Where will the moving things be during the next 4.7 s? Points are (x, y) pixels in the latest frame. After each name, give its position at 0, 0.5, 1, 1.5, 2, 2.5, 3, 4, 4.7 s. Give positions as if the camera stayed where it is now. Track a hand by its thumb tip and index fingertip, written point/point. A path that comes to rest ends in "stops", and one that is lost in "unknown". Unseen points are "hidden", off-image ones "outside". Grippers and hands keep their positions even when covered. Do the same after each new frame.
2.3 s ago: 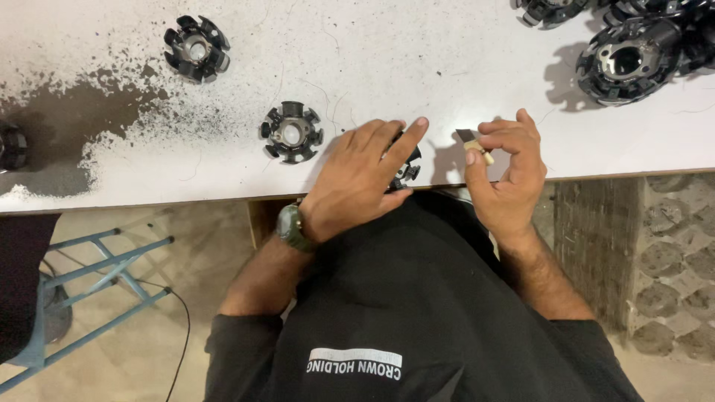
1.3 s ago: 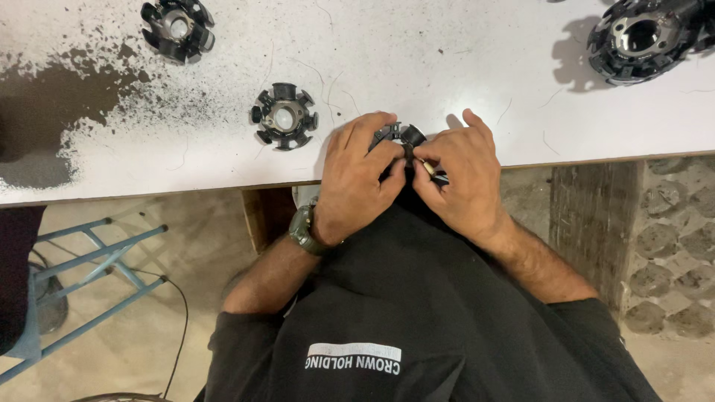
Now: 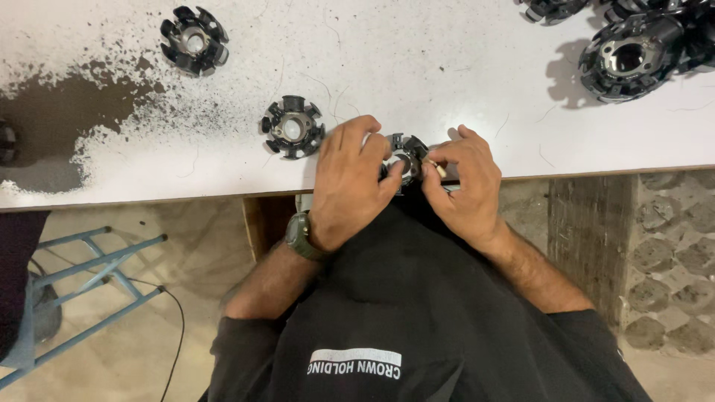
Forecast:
small blade with taped handle: (437, 168) (438, 167) (435, 162) (428, 179) (432, 178) (424, 172) (444, 164) (377, 150) (372, 154)
black stator core with metal hub: (399, 164) (400, 164) (401, 163) (405, 167) (410, 166) (408, 163) (430, 155) (461, 79) (461, 79)
black stator core with metal hub: (292, 127) (292, 127) (292, 127) (292, 127) (292, 127) (292, 127) (292, 127) (344, 148) (342, 146)
left hand: (395, 165)/(381, 152) (396, 158)/(394, 142) (398, 157)/(398, 143) (394, 157)/(396, 143) (393, 165)/(392, 156) (392, 164)/(392, 154) (357, 162)/(330, 132) (314, 167)/(305, 161) (341, 148)/(337, 138)
right hand: (428, 163)/(435, 155) (425, 162)/(432, 154) (425, 159)/(429, 151) (419, 174)/(423, 169) (422, 173)/(426, 168) (417, 169)/(423, 166) (432, 160)/(437, 153) (372, 151)/(373, 143) (368, 153)/(365, 143)

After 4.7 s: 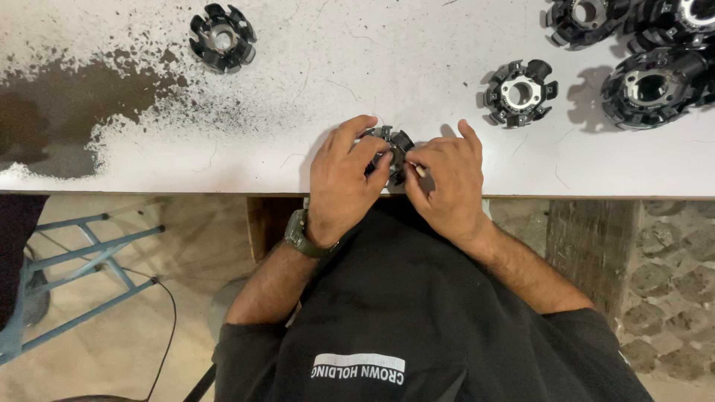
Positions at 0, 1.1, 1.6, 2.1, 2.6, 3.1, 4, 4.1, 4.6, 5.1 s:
small blade with taped handle: (416, 166) (401, 170) (414, 166) (410, 166) (412, 160) (404, 174) (438, 170) (460, 163) (481, 106) (396, 178)
black stator core with metal hub: (383, 155) (377, 157) (375, 161) (377, 167) (381, 170) (383, 170) (425, 164) (447, 157) (473, 98) (471, 96)
black stator core with metal hub: (221, 39) (221, 39) (221, 39) (221, 39) (221, 39) (221, 39) (221, 39) (221, 39) (320, 133) (360, 160)
left hand: (385, 158)/(382, 147) (375, 158)/(372, 155) (361, 164)/(350, 157) (372, 164)/(368, 145) (373, 171)/(378, 156) (371, 164)/(371, 154) (290, 91)/(250, 53) (243, 51)/outside (345, 162)/(314, 77) (362, 170)/(357, 156)
right hand: (410, 165)/(411, 155) (397, 166)/(394, 158) (410, 165)/(412, 156) (402, 165)/(404, 159) (403, 163)/(405, 152) (394, 173)/(396, 164) (428, 162)/(429, 157) (449, 156)/(452, 151) (480, 112)/(485, 107) (396, 182)/(401, 172)

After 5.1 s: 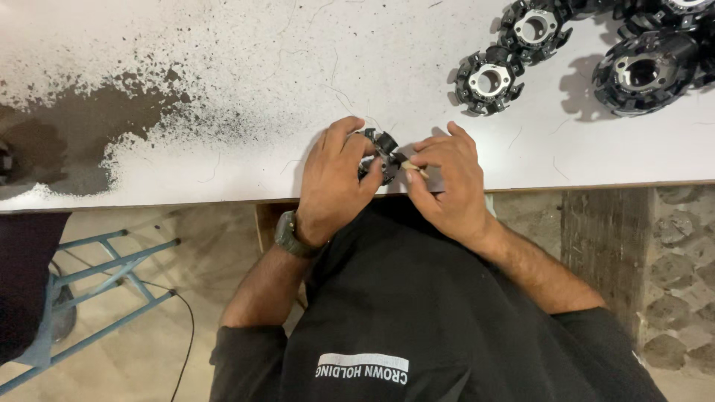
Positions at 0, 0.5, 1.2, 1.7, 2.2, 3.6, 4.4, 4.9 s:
small blade with taped handle: (412, 168) (397, 164) (391, 167) (408, 163) (404, 158) (397, 171) (393, 169) (558, 147)
black stator core with metal hub: (372, 157) (367, 157) (363, 156) (365, 160) (370, 163) (380, 167) (379, 170) (494, 97)
left hand: (376, 162)/(371, 148) (369, 164)/(367, 154) (367, 158)/(361, 156) (356, 162)/(345, 153) (365, 159)/(360, 141) (363, 166)/(361, 159) (371, 167)/(364, 154) (525, 129)/(522, 42)
right hand: (412, 172)/(417, 161) (392, 165)/(391, 152) (387, 166)/(384, 156) (399, 159)/(402, 150) (396, 158)/(396, 148) (392, 169)/(390, 162) (390, 169)/(389, 163) (553, 154)/(573, 149)

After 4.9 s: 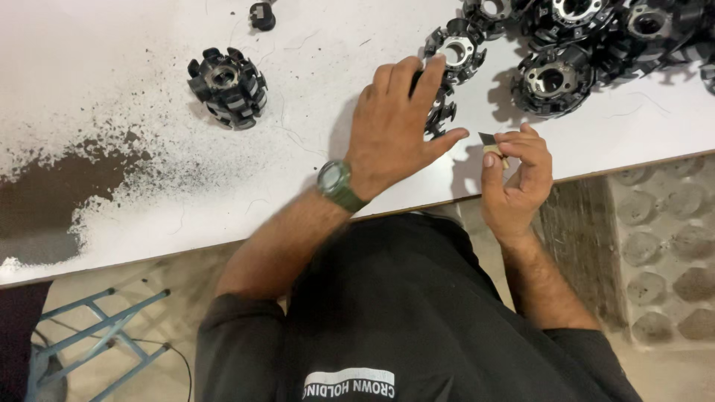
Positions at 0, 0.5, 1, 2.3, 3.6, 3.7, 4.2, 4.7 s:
small blade with taped handle: (492, 148) (519, 133) (508, 124) (408, 170) (389, 176) (390, 174) (388, 186) (393, 177)
black stator core with metal hub: (426, 112) (487, 22) hidden hidden hidden hidden hidden hidden
black stator core with metal hub: (222, 77) (222, 77) (222, 77) (364, 171) (365, 172) (366, 172) (366, 175) (362, 178)
left hand: (459, 137)/(436, 61) (508, 54)/outside (263, 19)/outside (379, 180)/(371, 154) (371, 172)/(364, 168) (368, 171)/(361, 171) (365, 176)/(357, 177) (363, 178)/(350, 162)
right hand: (489, 155)/(503, 149) (516, 138)/(534, 129) (507, 132)/(527, 119) (409, 176)/(417, 162) (383, 177)/(383, 166) (385, 175)/(385, 164) (381, 180)/(378, 173) (388, 176)/(389, 168)

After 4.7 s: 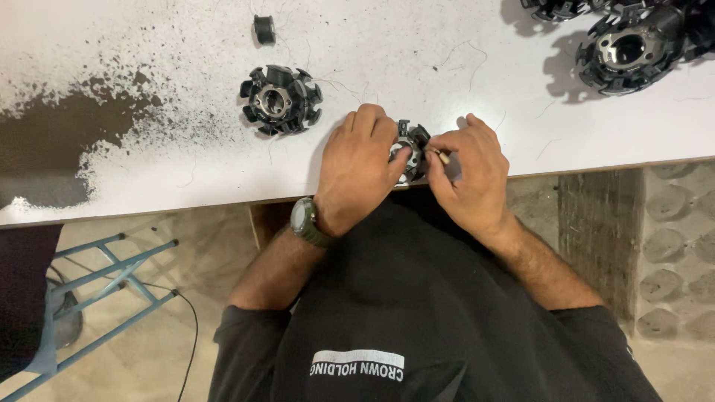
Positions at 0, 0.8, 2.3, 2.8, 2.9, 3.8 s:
small blade with taped handle: (439, 155) (444, 153) (490, 111) (437, 167) (422, 168) (403, 176)
black stator core with metal hub: (401, 152) (404, 157) (482, 88) (493, 70) stops
black stator core with metal hub: (276, 100) (276, 100) (278, 113) (372, 168) stops
left hand: (404, 153)/(393, 134) (403, 148)/(405, 135) (308, 140)/(236, 61) (389, 198)/(373, 125) (385, 189)/(365, 148) (373, 170)/(369, 159)
right hand: (432, 153)/(436, 144) (434, 152)/(439, 141) (488, 114)/(498, 105) (436, 172)/(446, 165) (420, 172)/(428, 164) (399, 178)/(400, 167)

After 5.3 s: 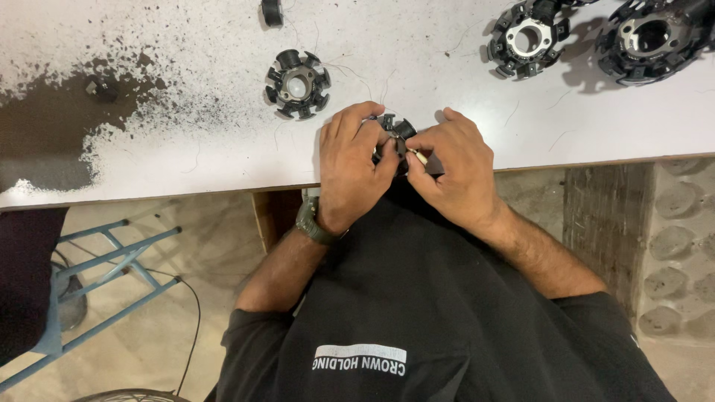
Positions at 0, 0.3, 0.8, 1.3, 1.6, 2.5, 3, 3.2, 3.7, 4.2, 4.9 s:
small blade with taped handle: (417, 154) (418, 156) (411, 156) (425, 144) (425, 143) (408, 158) (414, 161) (407, 157) (503, 137) (502, 113) (417, 140)
black stator core with metal hub: (388, 144) (388, 142) (381, 146) (387, 149) (388, 151) (388, 153) (392, 151) (391, 150) (480, 128) (498, 100) (496, 95)
black stator core with metal hub: (297, 85) (297, 85) (297, 85) (297, 85) (297, 85) (297, 85) (297, 85) (297, 85) (297, 85) (346, 135) (376, 146)
left hand: (390, 145)/(384, 142) (390, 145)/(383, 140) (373, 140)/(365, 134) (384, 141)/(378, 129) (380, 138)/(381, 127) (375, 145)/(375, 134) (371, 151)/(370, 141) (373, 152)/(372, 142) (304, 118)/(252, 79) (357, 162)/(350, 80) (363, 155)/(356, 154)
right hand: (408, 156)/(413, 146) (410, 155)/(413, 145) (407, 154)/(405, 144) (418, 143)/(419, 136) (416, 144)/(418, 133) (402, 160)/(403, 149) (403, 159)/(405, 150) (401, 154)/(398, 147) (490, 125)/(496, 123) (497, 116)/(509, 110) (407, 140)/(413, 130)

